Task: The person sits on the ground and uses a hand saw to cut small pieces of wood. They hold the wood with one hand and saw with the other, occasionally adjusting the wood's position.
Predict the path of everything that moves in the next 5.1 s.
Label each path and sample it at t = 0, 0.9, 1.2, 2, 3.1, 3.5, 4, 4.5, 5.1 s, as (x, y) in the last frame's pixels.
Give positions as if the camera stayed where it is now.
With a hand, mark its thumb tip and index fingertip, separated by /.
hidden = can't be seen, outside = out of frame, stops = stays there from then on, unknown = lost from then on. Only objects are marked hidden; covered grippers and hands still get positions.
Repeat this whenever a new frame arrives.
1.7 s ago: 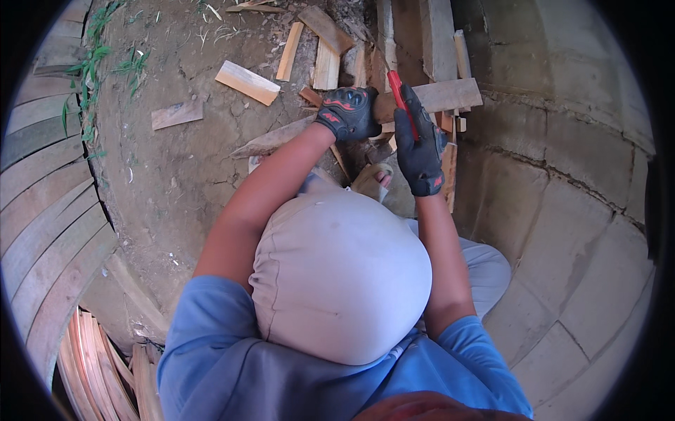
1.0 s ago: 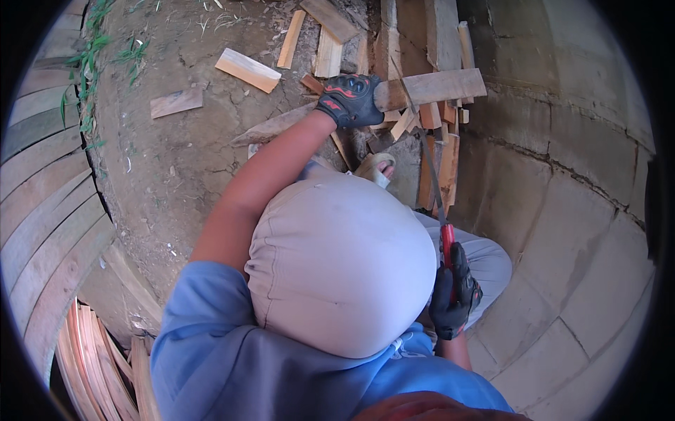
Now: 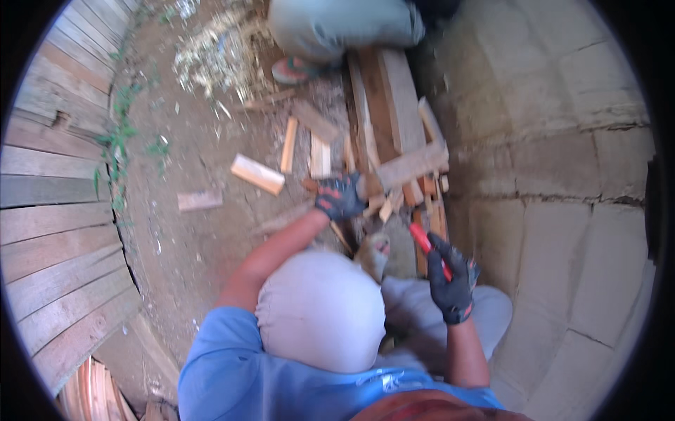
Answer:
hand saw with red handle: (403, 218) (445, 286) (450, 293) (475, 268) (409, 213) (403, 212) (399, 204) (413, 203) (395, 159)
long pointed wooden stake: (353, 192) (255, 197) (296, 194) (339, 202) (331, 181) (342, 183) (345, 187) (347, 189) (353, 190)
left hand: (368, 203)/(359, 177) (327, 200)/(324, 177) (352, 209)/(352, 191) (368, 201)/(358, 191) (348, 196)/(333, 170) (360, 191)/(349, 170) (365, 186)/(358, 173) (374, 181)/(370, 169) (373, 184)/(369, 173)
right hand: (434, 251)/(433, 234) (485, 323)/(488, 294) (475, 324)/(481, 303) (479, 310)/(488, 292) (411, 251)/(415, 225) (408, 251)/(414, 226) (415, 241)/(423, 216) (441, 238)/(445, 217) (418, 183)/(420, 167)

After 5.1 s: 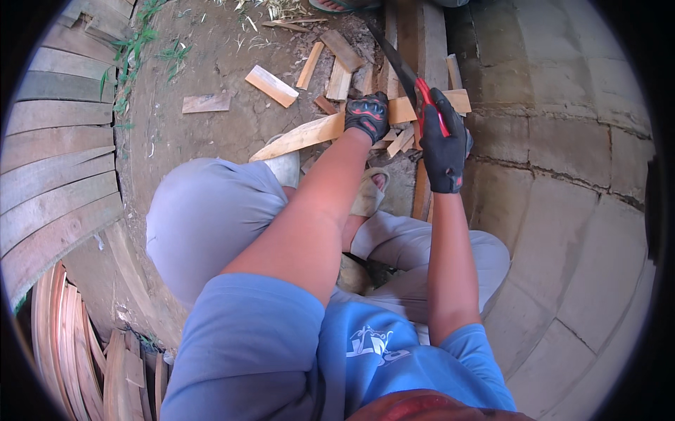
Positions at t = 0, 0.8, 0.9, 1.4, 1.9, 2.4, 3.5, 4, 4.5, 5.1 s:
hand saw with red handle: (410, 82) (407, 91) (415, 113) (440, 188) (414, 115) (406, 93) (409, 117) (409, 97) (421, 150) (411, 111)
right hand: (431, 109)/(434, 96) (420, 120)/(422, 104) (431, 144)/(434, 127) (455, 244)/(463, 223) (431, 147)/(435, 130) (421, 120)/(424, 105) (421, 160)/(430, 141) (419, 118)/(424, 103) (431, 194)/(438, 176) (418, 144)/(423, 127)

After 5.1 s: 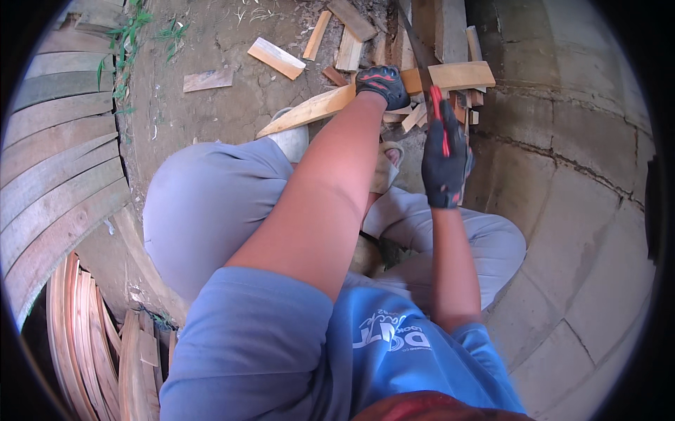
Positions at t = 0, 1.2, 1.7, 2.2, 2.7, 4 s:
hand saw with red handle: (428, 84) (450, 167) (424, 75) (425, 86) (437, 128) (566, 141)
long pointed wooden stake: (374, 88) (373, 86) (372, 85) (371, 87) (371, 86) (288, 48)
left hand: (399, 90)/(392, 77) (395, 91)/(389, 76) (395, 88)/(388, 77) (395, 91)/(388, 77) (394, 90)/(388, 74) (353, 63)/(342, 41)
right hand: (435, 121)/(441, 102) (455, 223)/(464, 201) (431, 104)/(435, 88) (435, 127)/(441, 108) (453, 172)/(462, 148) (546, 172)/(556, 152)

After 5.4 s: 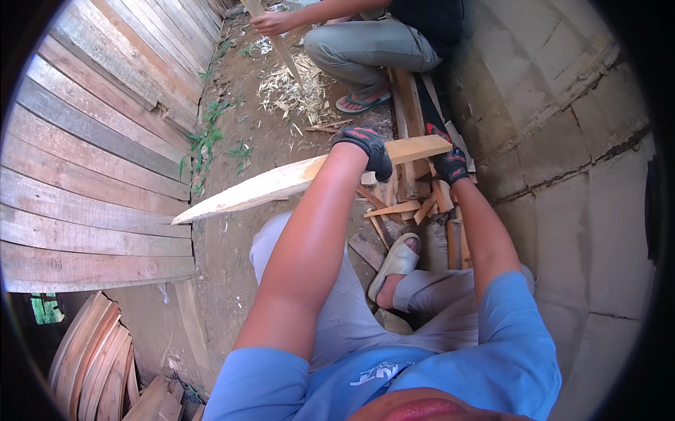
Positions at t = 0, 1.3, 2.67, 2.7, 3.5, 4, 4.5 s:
long pointed wooden stake: (322, 171) (347, 181) (362, 178) (360, 178) (365, 170) stops
left hand: (377, 178)/(370, 161) (394, 205)/(393, 188) (396, 197)/(371, 174) (396, 197)/(371, 175) (395, 195)/(384, 176) (378, 185)/(376, 168) (373, 184)/(370, 170)
right hand: (430, 152)/(430, 134) (431, 211)/(430, 192) (427, 202)/(442, 196) (427, 202)/(442, 196) (421, 227)/(432, 210) (433, 217)/(440, 196) (432, 218)/(436, 195)

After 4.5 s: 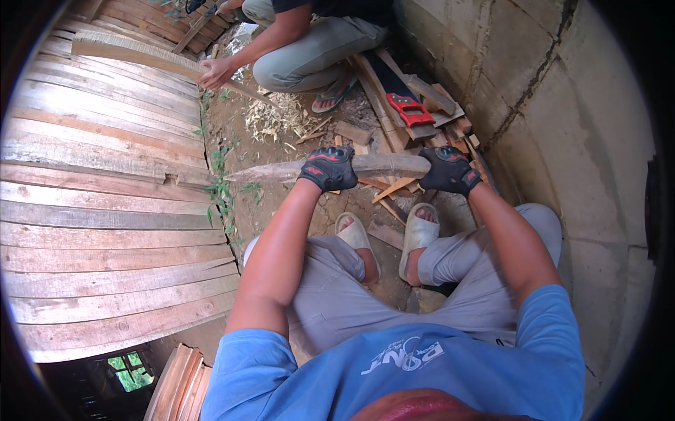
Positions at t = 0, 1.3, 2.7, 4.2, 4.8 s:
long pointed wooden stake: (337, 166) (336, 163) (346, 156) (395, 160) (399, 160)
short brown wooden block: hidden hidden (437, 142) (407, 138) (409, 134)
left hand: (349, 175)/(346, 162) (344, 173)/(346, 158) (353, 119)/(347, 128) (402, 109)/(398, 116) (411, 128)/(406, 127)
right hand: (423, 184)/(423, 158) (414, 180)/(418, 157) (427, 146)/(428, 147) (405, 152)/(404, 132) (403, 153)/(403, 125)

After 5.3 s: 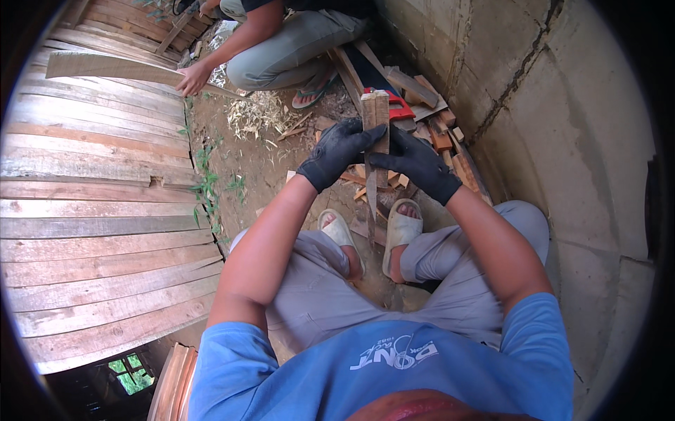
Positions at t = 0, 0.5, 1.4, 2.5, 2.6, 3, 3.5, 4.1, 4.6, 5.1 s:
long pointed wooden stake: (371, 163) (370, 166) (368, 173) (363, 175) (367, 177) (374, 171) (378, 173) (375, 197) (361, 187) (348, 171)
short brown wooden block: (378, 135) (375, 140) (370, 147) (345, 131) (349, 132) (352, 133) (347, 133) (332, 187) (324, 187) (317, 177)
left hand: (380, 128)/(380, 129) (378, 128)/(376, 132) (382, 139)/(379, 138) (335, 113)/(351, 108) (343, 114)/(356, 111) (348, 115)/(358, 110) (336, 182)/(344, 124) (362, 202)/(359, 173) (344, 205)/(336, 180) (340, 194)/(327, 171)
right hand: (373, 157)/(372, 131) (371, 163)/(371, 133) (369, 169)/(370, 148) (384, 167)/(368, 170) (385, 164)/(365, 170) (385, 156)/(367, 157) (371, 159)/(373, 159) (364, 198)/(371, 176) (393, 148)/(398, 129) (391, 114)/(380, 98)

